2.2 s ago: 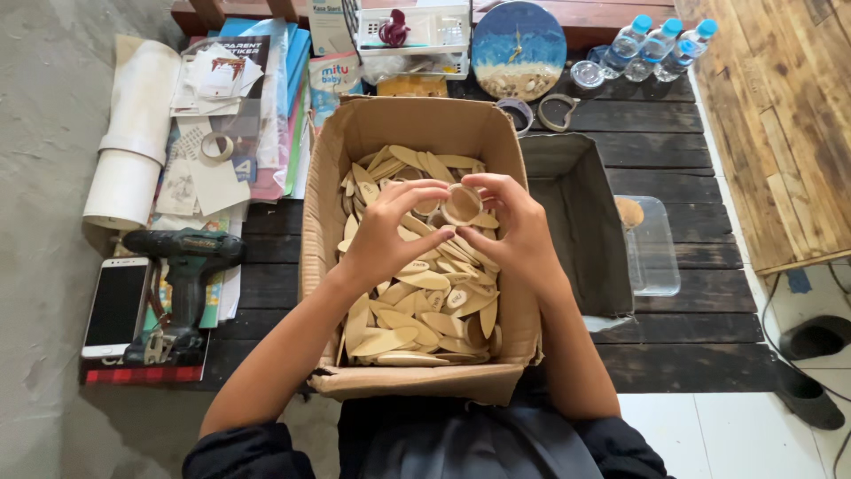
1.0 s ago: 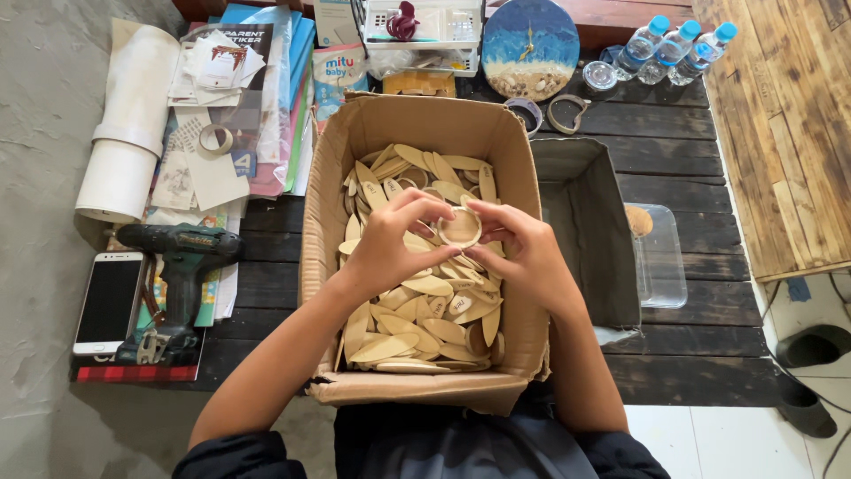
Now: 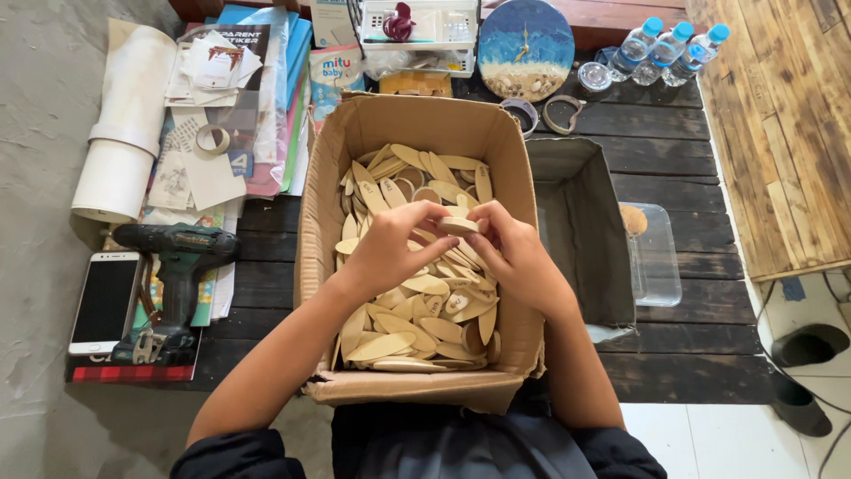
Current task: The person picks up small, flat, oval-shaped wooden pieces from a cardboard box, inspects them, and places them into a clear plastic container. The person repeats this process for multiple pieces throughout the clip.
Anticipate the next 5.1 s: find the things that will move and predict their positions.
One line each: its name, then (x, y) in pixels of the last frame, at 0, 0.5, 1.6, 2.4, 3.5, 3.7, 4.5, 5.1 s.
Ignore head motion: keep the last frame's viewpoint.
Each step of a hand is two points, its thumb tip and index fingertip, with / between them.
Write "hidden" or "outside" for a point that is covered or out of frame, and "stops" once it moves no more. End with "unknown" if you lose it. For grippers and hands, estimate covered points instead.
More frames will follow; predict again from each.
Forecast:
round wooden lid: (459, 226) (462, 226) (465, 220) (465, 217) (467, 221) (468, 219) (463, 217) (545, 209)
left hand: (457, 239)/(451, 218) (452, 233)/(458, 218) (457, 244)/(456, 200) (455, 239)/(454, 202) (449, 222)/(457, 198) (450, 221)/(459, 198) (447, 218)/(451, 209) (448, 223)/(467, 202)
right hand: (471, 238)/(471, 220) (475, 237)/(474, 225) (472, 235)/(478, 197) (468, 237)/(474, 201) (487, 217)/(474, 214) (489, 216)/(476, 203) (482, 228)/(477, 219) (565, 214)/(574, 193)

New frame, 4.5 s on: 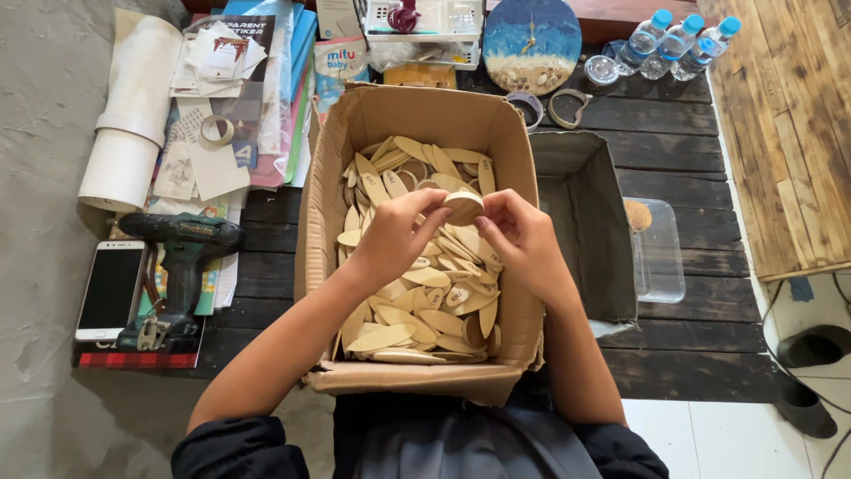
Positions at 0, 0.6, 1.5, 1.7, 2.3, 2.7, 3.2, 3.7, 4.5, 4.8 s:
round wooden lid: (463, 208) (540, 202) (643, 213) (645, 212) (634, 209) stops
round wooden lid: hidden hidden (432, 194) (432, 194) (432, 194) (432, 194) (433, 187) (435, 177) (461, 214) (463, 209)
left hand: (448, 209)/(451, 200) (447, 214)/(467, 193) (453, 216)/(463, 196) (454, 216)/(464, 197) (446, 214)/(457, 192) (431, 233)/(433, 227) (426, 273)/(415, 251) (432, 245)/(427, 234) (447, 234)/(449, 195) (445, 231)/(449, 198)
right hand: (482, 219)/(477, 210) (566, 207)/(575, 185) (653, 214)/(662, 206) (627, 228)/(647, 192) (624, 228)/(651, 186) (535, 221)/(528, 183) (428, 196)/(425, 190) (443, 184)/(447, 175) (477, 216)/(469, 189) (478, 219)/(474, 185)

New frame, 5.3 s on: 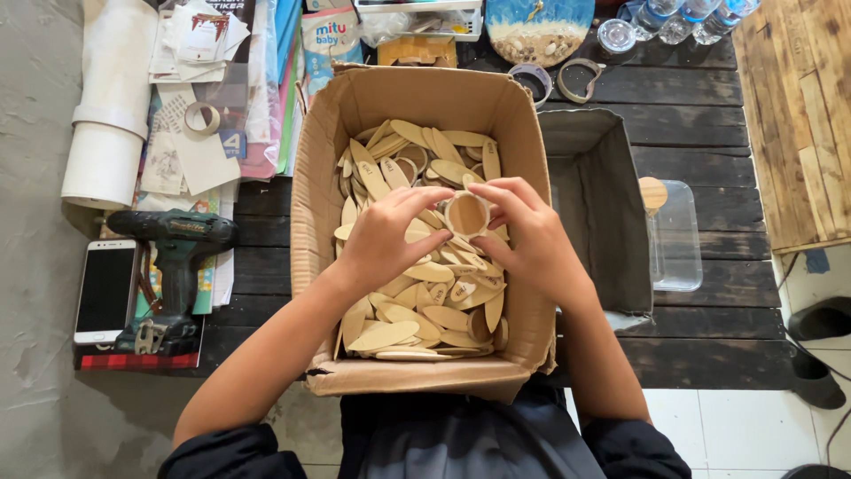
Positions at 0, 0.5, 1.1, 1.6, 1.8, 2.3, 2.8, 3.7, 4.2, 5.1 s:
left hand: (448, 231)/(452, 195) (448, 237)/(458, 212) (449, 239)/(457, 222) (451, 232)/(453, 190) (451, 230)/(453, 193) (444, 216)/(452, 203) (442, 211)/(447, 205) (459, 226)/(450, 192) (455, 232)/(452, 194) (453, 232)/(453, 207)
right hand: (474, 237)/(474, 187) (472, 246)/(468, 202) (470, 249)/(472, 216) (474, 236)/(474, 194) (473, 234)/(473, 194) (482, 219)/(473, 203) (488, 216)/(472, 207) (475, 234)/(477, 189) (473, 234)/(474, 190) (474, 225)/(473, 205)

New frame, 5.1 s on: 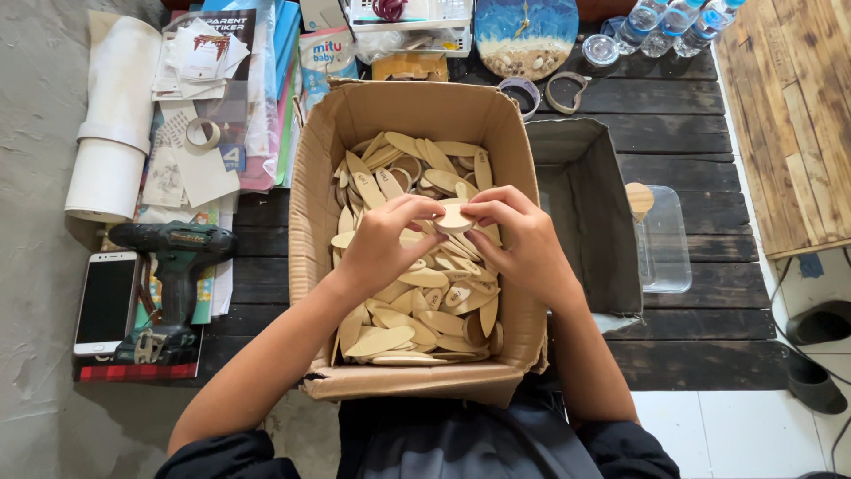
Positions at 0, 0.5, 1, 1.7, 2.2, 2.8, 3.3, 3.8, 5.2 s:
round wooden lid: (453, 217) (453, 219) (455, 223) (455, 213) (456, 215) (453, 219) (455, 223) (516, 233) (636, 192)
left hand: (445, 238)/(445, 213) (435, 225)/(439, 219) (445, 235)/(447, 202) (441, 234)/(445, 191) (449, 239)/(453, 199) (438, 219)/(447, 206) (439, 222)/(441, 199) (442, 224)/(452, 208) (440, 225)/(442, 214)
right hand: (465, 230)/(463, 211) (472, 226)/(468, 217) (473, 224)/(468, 217) (465, 242)/(469, 191) (465, 233)/(465, 196) (470, 223)/(460, 221) (457, 248)/(460, 193) (506, 255)/(520, 203) (609, 209)/(628, 175)

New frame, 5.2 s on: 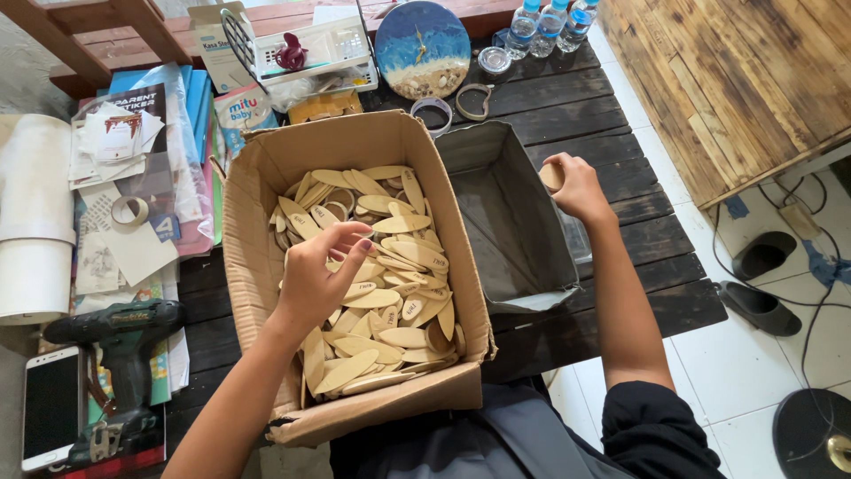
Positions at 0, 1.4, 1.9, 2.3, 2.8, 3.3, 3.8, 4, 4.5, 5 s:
left hand: (370, 243)/(371, 232) (370, 242)/(370, 232) (345, 232)/(357, 227) (347, 238)/(358, 226) (348, 242)/(353, 226) (365, 238)/(366, 221) (385, 256)/(367, 219) (380, 250)/(362, 215) (386, 259)/(370, 224) (387, 259)/(367, 227)
right hand: (535, 197)/(543, 162) (547, 204)/(549, 167) (480, 189)/(480, 149) (356, 221)/(359, 216) (353, 233)/(353, 230) (399, 249)/(394, 240) (402, 229)/(395, 205) (399, 230)/(392, 206) (409, 228)/(395, 212) (405, 227)/(395, 214)

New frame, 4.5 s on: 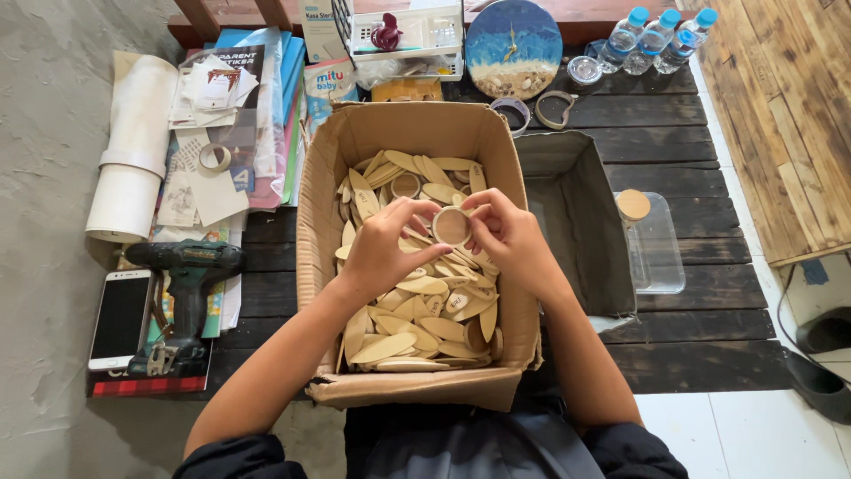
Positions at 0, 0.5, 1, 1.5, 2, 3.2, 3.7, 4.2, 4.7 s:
left hand: (448, 248)/(440, 211) (449, 249)/(436, 214) (447, 244)/(436, 212) (445, 244)/(437, 208) (442, 233)/(437, 210) (435, 222)/(438, 204) (440, 239)/(438, 209) (432, 227)/(439, 217) (431, 225)/(436, 211)
right hand: (476, 223)/(466, 204) (473, 221)/(465, 207) (471, 220)/(464, 205) (466, 228)/(465, 201) (467, 232)/(459, 207) (460, 243)/(459, 200) (458, 239)/(459, 198) (456, 230)/(453, 213) (452, 240)/(455, 205)

